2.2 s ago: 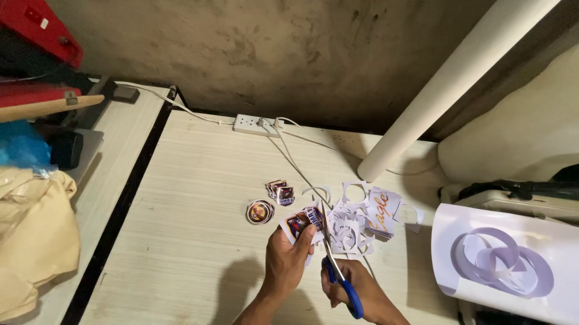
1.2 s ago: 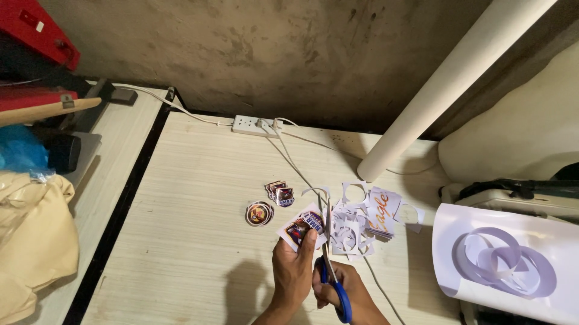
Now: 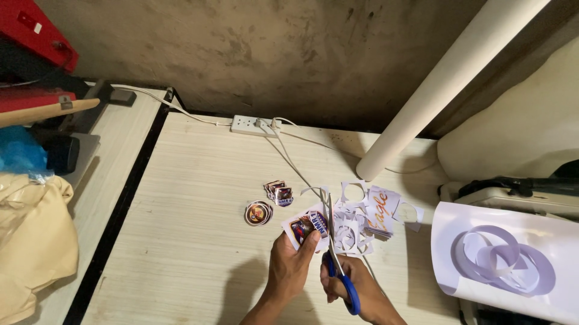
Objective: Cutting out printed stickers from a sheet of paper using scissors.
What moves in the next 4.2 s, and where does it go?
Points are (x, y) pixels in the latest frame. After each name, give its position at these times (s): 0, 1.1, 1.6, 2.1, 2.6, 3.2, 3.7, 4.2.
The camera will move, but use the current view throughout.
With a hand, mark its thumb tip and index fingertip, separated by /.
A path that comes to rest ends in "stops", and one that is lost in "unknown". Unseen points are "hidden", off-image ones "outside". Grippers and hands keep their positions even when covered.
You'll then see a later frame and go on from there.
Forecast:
left hand: (317, 232)/(320, 226) (301, 224)/(308, 243) (304, 230)/(314, 233) (304, 229)/(313, 241) (304, 227)/(312, 244) (308, 228)/(318, 236) stops
right hand: (326, 283)/(328, 284) (311, 276)/(313, 280) (314, 280)/(313, 276) (328, 290)/(326, 285) (326, 286)/(328, 288) (327, 284)/(331, 287) (333, 285)/(333, 281) (340, 286)/(344, 285)

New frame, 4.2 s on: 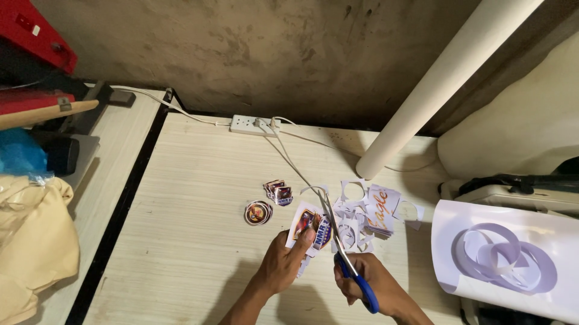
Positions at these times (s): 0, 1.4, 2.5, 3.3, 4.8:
blue-handled scissors: (344, 255) (341, 258) (342, 258) (342, 259) (357, 260)
left hand: (311, 230)/(318, 237) (312, 224)/(316, 234) (317, 230)/(326, 230) (318, 232)/(328, 227) (315, 228)/(315, 245)
right hand: (341, 285)/(344, 284) (337, 289)/(335, 283) (330, 286)/(330, 281) (331, 287)/(332, 284) (357, 294)/(361, 289)

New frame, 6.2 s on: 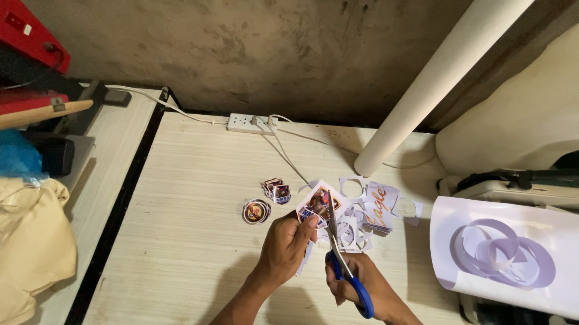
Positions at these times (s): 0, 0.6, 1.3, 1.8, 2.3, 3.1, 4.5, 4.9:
blue-handled scissors: (338, 255) (336, 260) (335, 262) (336, 262) (336, 262) (345, 258) stops
printed sticker on white paper: (320, 207) (328, 210) (338, 220) (340, 220) (338, 219) (322, 215) (326, 231) (329, 231)
left hand: (313, 217)/(313, 237) (315, 213)/(306, 232) (315, 212)/(308, 227) (317, 211)/(306, 227) (319, 218)/(308, 234) (320, 222)/(325, 217) (331, 242)/(340, 236) (338, 243)/(339, 244)
right hand: (335, 287)/(334, 281) (336, 292)/(335, 290) (342, 299)/(343, 297) (337, 298)/(341, 297) (334, 300)/(335, 295) (341, 293)/(342, 290) (336, 291)/(332, 281) (334, 289)/(335, 287)

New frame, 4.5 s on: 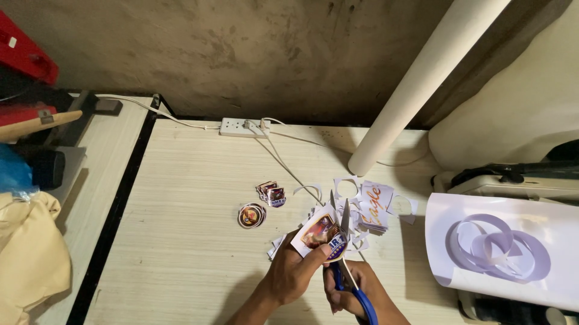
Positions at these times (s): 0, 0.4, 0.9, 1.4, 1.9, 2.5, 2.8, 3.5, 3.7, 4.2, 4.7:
blue-handled scissors: (345, 265) (345, 264) (345, 264) (345, 265) (351, 268) (352, 265) (352, 266) (354, 268) (356, 268) (353, 270) (351, 267)
printed sticker on white paper: (321, 235) (324, 235) (320, 231) (321, 233) (321, 237) (326, 238) (327, 239) stops
left hand: (326, 246)/(336, 239) (333, 247)/(334, 248) (318, 235)/(332, 230) (320, 232)/(330, 220) (319, 233)/(330, 223) (323, 236)/(332, 225) (324, 240)/(334, 229) (325, 241)/(336, 232) (326, 240)/(338, 234) (330, 247)/(343, 241) (324, 238)/(336, 224)
right hand: (334, 295)/(329, 285) (331, 292)/(333, 291) (336, 295)/(339, 295) (336, 299)/(340, 296) (354, 304)/(359, 301) (348, 304)/(345, 292) (346, 304)/(346, 295) (352, 304)/(353, 298) (359, 304)/(359, 298) (343, 304)/(346, 301) (340, 298)/(343, 295)

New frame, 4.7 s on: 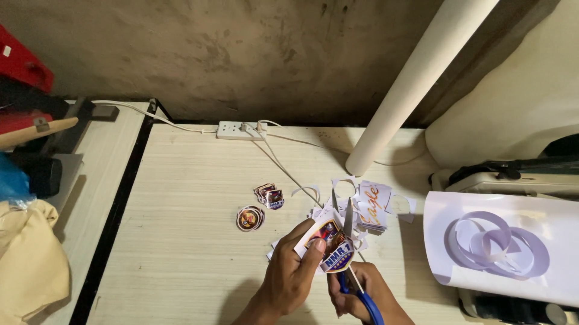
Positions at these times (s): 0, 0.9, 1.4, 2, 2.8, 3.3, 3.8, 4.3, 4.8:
blue-handled scissors: (349, 267) (339, 250) (346, 245) (345, 247) (333, 246) (336, 247) (331, 248) (336, 253) (334, 255)
printed sticker on white paper: (327, 242) (323, 227) (313, 229) (312, 229) (307, 215) (307, 223) (305, 219) (304, 218) (307, 212)
left hand: (320, 239)/(333, 224) (314, 226)/(326, 224) (306, 223)/(316, 213) (306, 221)/(319, 218) (303, 216)/(314, 209) (306, 222)/(309, 225) (308, 229)/(314, 222) (307, 230)/(308, 230) (297, 213)/(284, 229)
right hand: (339, 299)/(342, 295) (326, 275)/(328, 277) (348, 279)/(351, 274) (346, 281)/(350, 277) (324, 271)/(326, 272) (333, 280)/(332, 275) (322, 276)/(323, 274) (335, 285)/(333, 278) (335, 291)/(338, 286)

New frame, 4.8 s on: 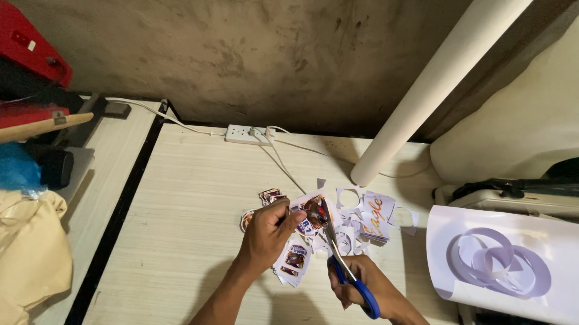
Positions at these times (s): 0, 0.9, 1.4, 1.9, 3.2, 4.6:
printed sticker on white paper: (313, 213) (321, 211) (328, 215) (329, 215) (319, 221) (325, 234)
left hand: (303, 213)/(289, 229) (313, 219)/(316, 226) (315, 219)/(310, 233) (317, 219)/(313, 232) (316, 230)/(322, 226) (326, 241)/(336, 236)

